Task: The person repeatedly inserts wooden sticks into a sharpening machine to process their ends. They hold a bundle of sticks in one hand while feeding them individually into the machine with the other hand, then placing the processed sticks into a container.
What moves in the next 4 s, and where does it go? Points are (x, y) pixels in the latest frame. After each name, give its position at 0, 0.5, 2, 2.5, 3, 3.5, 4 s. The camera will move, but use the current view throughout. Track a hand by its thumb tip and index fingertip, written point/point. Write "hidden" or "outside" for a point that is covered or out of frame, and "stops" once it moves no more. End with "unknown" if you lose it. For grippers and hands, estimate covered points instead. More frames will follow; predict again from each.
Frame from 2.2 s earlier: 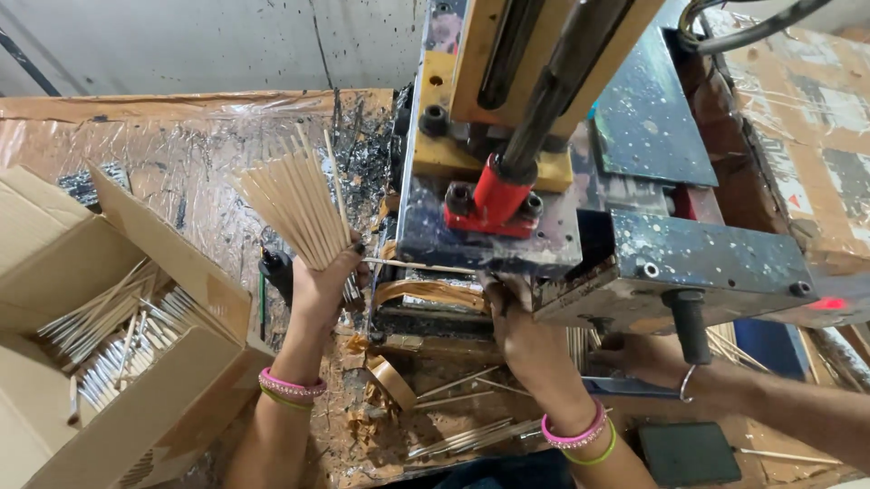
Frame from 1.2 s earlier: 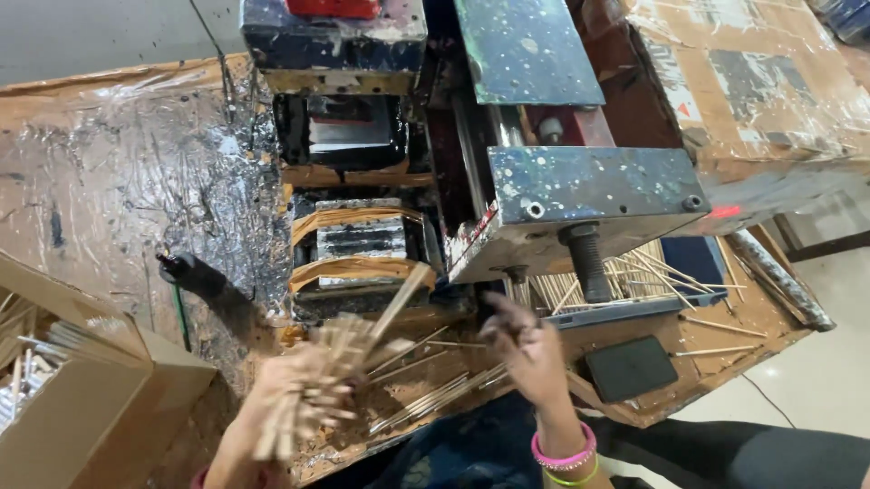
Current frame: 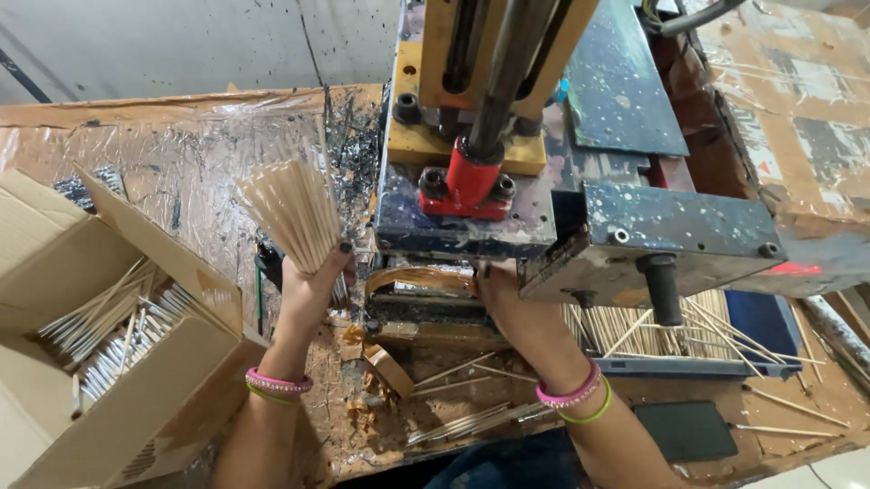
bundle of wooden sticks: (295, 217) (247, 368) (279, 251) (419, 374) (283, 204) (299, 212) (248, 321)
wooden stick: (505, 295) (596, 335) hidden hidden hidden hidden hidden
wooden stick: hidden hidden hidden (475, 379) (403, 255) (417, 265) (593, 318)
left hand: (343, 254)/(345, 247) (306, 370)/(309, 369) (334, 281)/(323, 257) (399, 413)/(413, 394) (341, 246)/(343, 234) (352, 250)/(353, 238) (320, 341)/(322, 330)
right hand: (486, 278)/(491, 260) (593, 344)/(603, 326) (513, 313)/(509, 299) (515, 370)/(512, 343) (483, 288)/(454, 257) (484, 283)/(496, 275) (588, 327)/(592, 310)

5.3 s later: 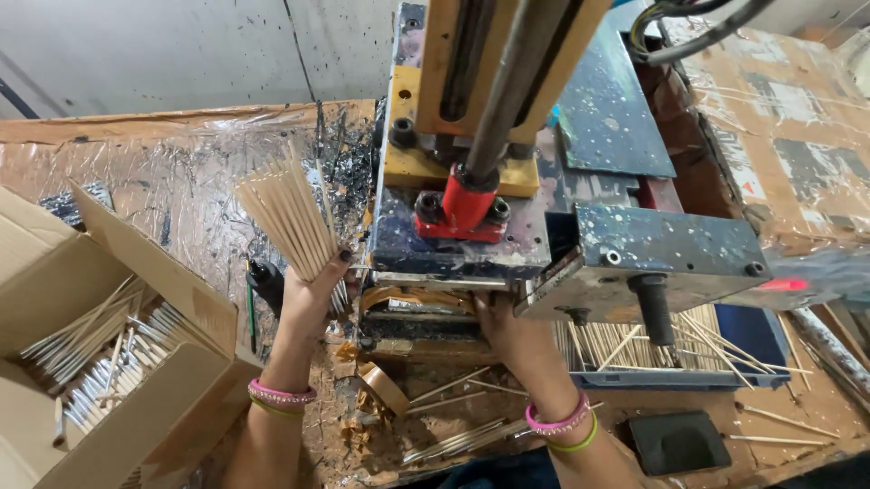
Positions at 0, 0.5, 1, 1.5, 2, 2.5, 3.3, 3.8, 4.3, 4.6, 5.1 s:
bundle of wooden sticks: (292, 221) (246, 310) (315, 279) (306, 215) (296, 241) (384, 375) (298, 221) (297, 251) (272, 419) (338, 351) (288, 217)
wooden stick: (428, 281) (583, 337) hidden hidden hidden hidden hidden hidden hidden hidden hidden
wooden stick: hidden (325, 282) (427, 338) (420, 266) (419, 273) hidden hidden hidden hidden hidden hidden
wooden stick: hidden hidden hidden hidden hidden (459, 361) (412, 271) (413, 268) hidden hidden hidden
wooden stick: hidden hidden hidden hidden hidden hidden hidden hidden hidden (433, 363) (411, 267)
left hand: (341, 261)/(345, 254) (315, 342)/(318, 331) (355, 330)/(361, 307) (354, 253)/(355, 243) (348, 274)/(346, 251) (370, 400)/(380, 386) (346, 259)/(354, 244) (342, 280)/(345, 277) (305, 390)/(311, 379) (357, 382)/(366, 367) (348, 254)/(348, 249)
right hand: (491, 301)/(493, 285) (583, 355)/(590, 344) (499, 352)/(487, 337) (489, 295)/(481, 268) (489, 305)/(491, 297) (525, 381)/(527, 344) (488, 297)/(484, 283) (486, 292)/(499, 282) (538, 373)/(550, 345) (492, 359)/(487, 350) (483, 301)/(470, 273)

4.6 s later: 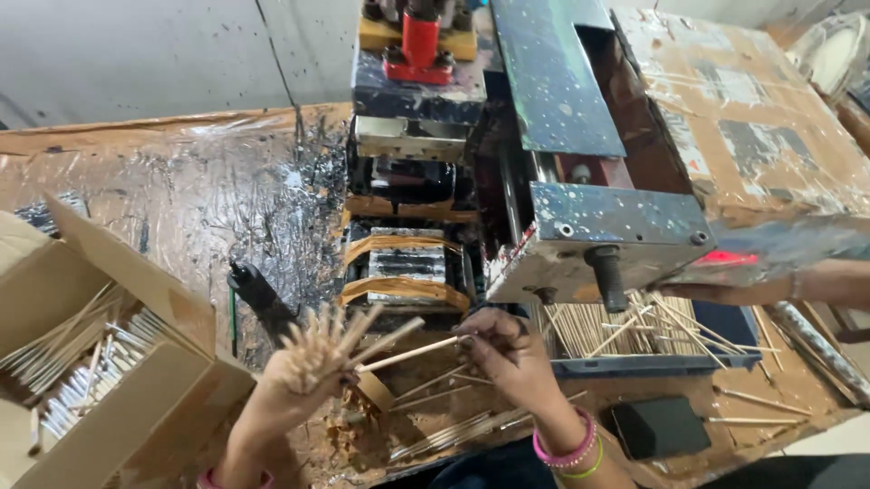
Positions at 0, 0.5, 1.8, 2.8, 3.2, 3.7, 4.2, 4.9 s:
bundle of wooden sticks: (318, 350) (257, 221) (310, 339) (256, 233) (192, 346) (263, 290) (264, 218) (208, 320)
wooden stick: (412, 353) (383, 260) hidden hidden hidden hidden hidden hidden
wooden stick: hidden hidden (412, 359) (378, 262) (546, 319) hidden hidden hidden
wooden stick: hidden hidden hidden hidden (282, 282) (394, 330) (382, 257) (482, 301)
left hand: (339, 379)/(347, 364) (320, 253)/(320, 248) (341, 377)/(341, 354) (314, 259)/(316, 251) (283, 342)/(282, 339) (321, 322)/(325, 313) (320, 253)/(325, 245) (281, 322)/(286, 319)
right hand: (468, 343)/(462, 335) (455, 288)/(441, 262) (457, 350)/(450, 340) (446, 276)/(456, 277) (541, 334)/(544, 316) (454, 332)/(446, 322) (449, 280)/(436, 256) (527, 336)/(534, 339)

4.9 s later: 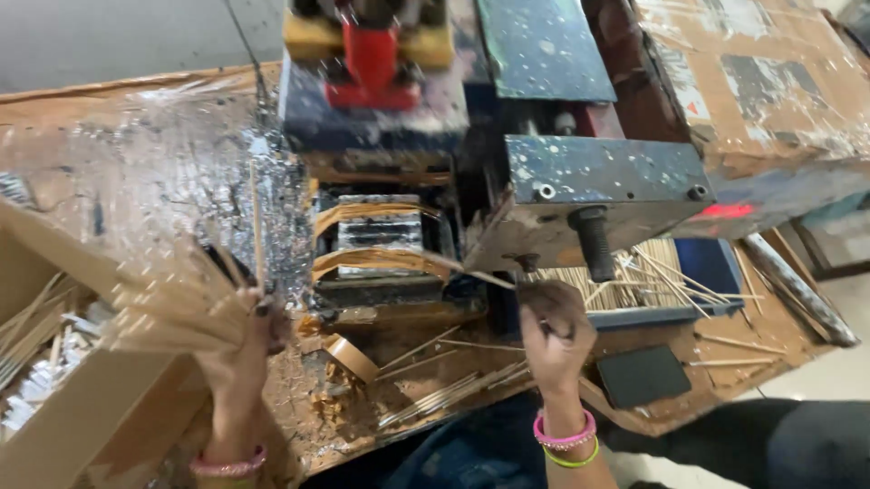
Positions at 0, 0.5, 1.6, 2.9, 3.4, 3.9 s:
bundle of wooden sticks: (183, 310) (257, 312) (236, 250) (222, 194) (204, 246) (342, 363)
wooden stick: (257, 231) (394, 327) (349, 233) hidden hidden hidden
left hand: (263, 306)/(268, 303) (306, 343)/(306, 336) (280, 278)/(284, 271) (292, 225)/(298, 226) (269, 262)/(261, 241) (332, 375)/(339, 358)
right hand: (520, 306)/(527, 308) (451, 322)/(446, 308) (431, 256)/(439, 256) (433, 252)/(416, 231) (437, 268)/(428, 255) (480, 342)/(482, 309)

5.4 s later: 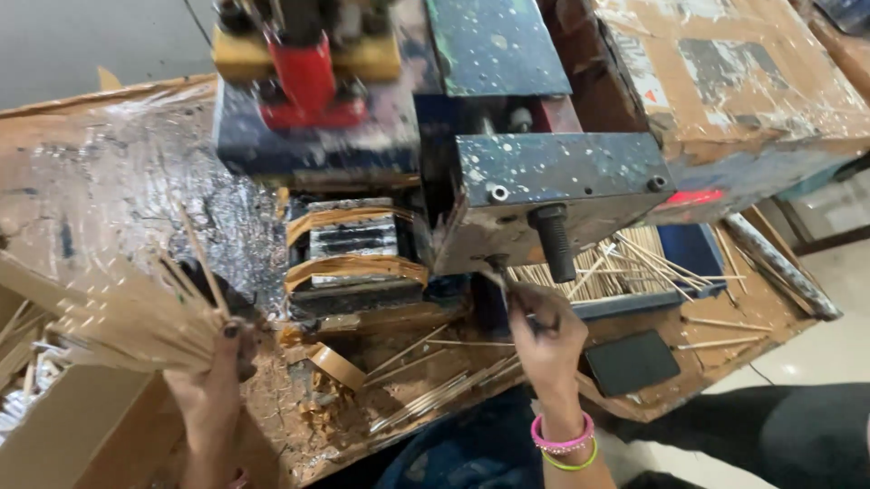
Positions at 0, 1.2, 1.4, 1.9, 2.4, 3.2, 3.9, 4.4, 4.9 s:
bundle of wooden sticks: (147, 323) (193, 221) (194, 226) (173, 398) (229, 326) (191, 217) (259, 362) (182, 205) (197, 212)
wooden stick: (201, 261) (333, 245) (329, 246) hidden hidden hidden hidden hidden hidden
wooden stick: hidden hidden hidden hidden (368, 332) (341, 243) hidden hidden hidden
wooden stick: hidden hidden hidden hidden hidden hidden (339, 330) (321, 248) (338, 247)
left hand: (231, 327)/(236, 323) (261, 245)/(268, 238) (259, 249)/(267, 254) (232, 397)/(232, 396) (281, 338)/(284, 332) (262, 239)/(269, 229) (290, 374)/(279, 390) (253, 247)/(259, 251) (261, 240)/(271, 242)
right hand: (511, 301)/(518, 283) (412, 259)/(400, 237) (407, 249)/(412, 236) (532, 306)/(540, 299) (422, 328)/(412, 318) (413, 251)/(423, 245) (490, 318)/(497, 305) (404, 270)/(374, 247) (412, 259)/(412, 247)

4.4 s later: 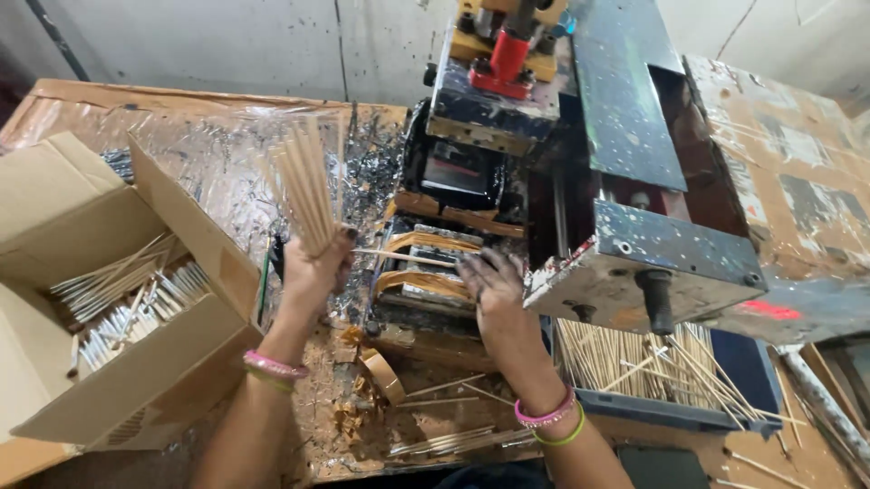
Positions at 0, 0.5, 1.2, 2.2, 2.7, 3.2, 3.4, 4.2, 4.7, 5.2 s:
bundle of wooden sticks: (306, 193) (312, 202) (229, 319) (308, 210) (294, 289) (312, 317) (321, 332) (305, 214) (238, 298) (310, 278)
wooden stick: (408, 258) (419, 262) (589, 367) hidden hidden hidden hidden hidden hidden hidden
wooden stick: hidden hidden (331, 299) (414, 263) (428, 304) hidden hidden hidden hidden hidden
wooden stick: hidden hidden hidden hidden hidden hidden (416, 352) (424, 274) hidden hidden
wooden stick: hidden hidden hidden hidden hidden hidden hidden hidden (321, 271) (407, 325)
left hand: (349, 243)/(352, 248) (355, 239)/(360, 243) (295, 345)/(301, 347) (352, 244)/(358, 238) (319, 303)/(323, 291) unknown
right hand: (476, 297)/(457, 269) (482, 290)/(485, 279) (578, 370)/(590, 360) (477, 289)/(474, 273) (501, 316)/(504, 306) (506, 370)/(509, 344) (479, 356)/(472, 345) (479, 295)/(493, 299) (586, 374)/(593, 357) (472, 340)/(467, 327)

